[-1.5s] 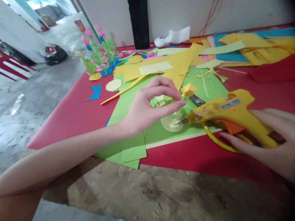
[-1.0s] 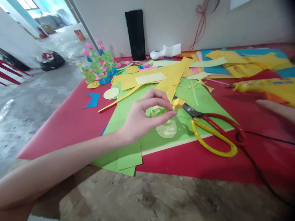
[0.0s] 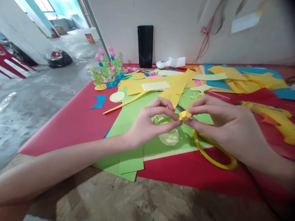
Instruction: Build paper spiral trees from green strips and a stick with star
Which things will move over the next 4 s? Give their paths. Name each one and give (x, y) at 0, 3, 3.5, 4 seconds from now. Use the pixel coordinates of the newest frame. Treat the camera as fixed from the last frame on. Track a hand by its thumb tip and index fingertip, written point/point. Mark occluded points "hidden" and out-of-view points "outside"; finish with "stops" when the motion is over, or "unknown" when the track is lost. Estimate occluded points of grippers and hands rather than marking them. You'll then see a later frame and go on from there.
right hand: (185, 121)/(186, 117) (186, 122)/(187, 122) stops

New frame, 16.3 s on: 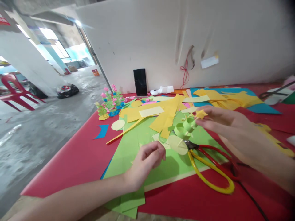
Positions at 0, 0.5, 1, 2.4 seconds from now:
green paper spiral tree with yellow star: (188, 126) (184, 134) (184, 134) (172, 159)
pale yellow paper circle base: (177, 145) (176, 154) (177, 155) (171, 172)
left hand: (165, 149)/(162, 161) (161, 137)/(164, 131) (159, 135)/(165, 131) (176, 159)/(175, 158)
right hand: (198, 121)/(196, 118) (192, 129)/(192, 126) (190, 127)/(190, 125) (178, 157)/(177, 154)

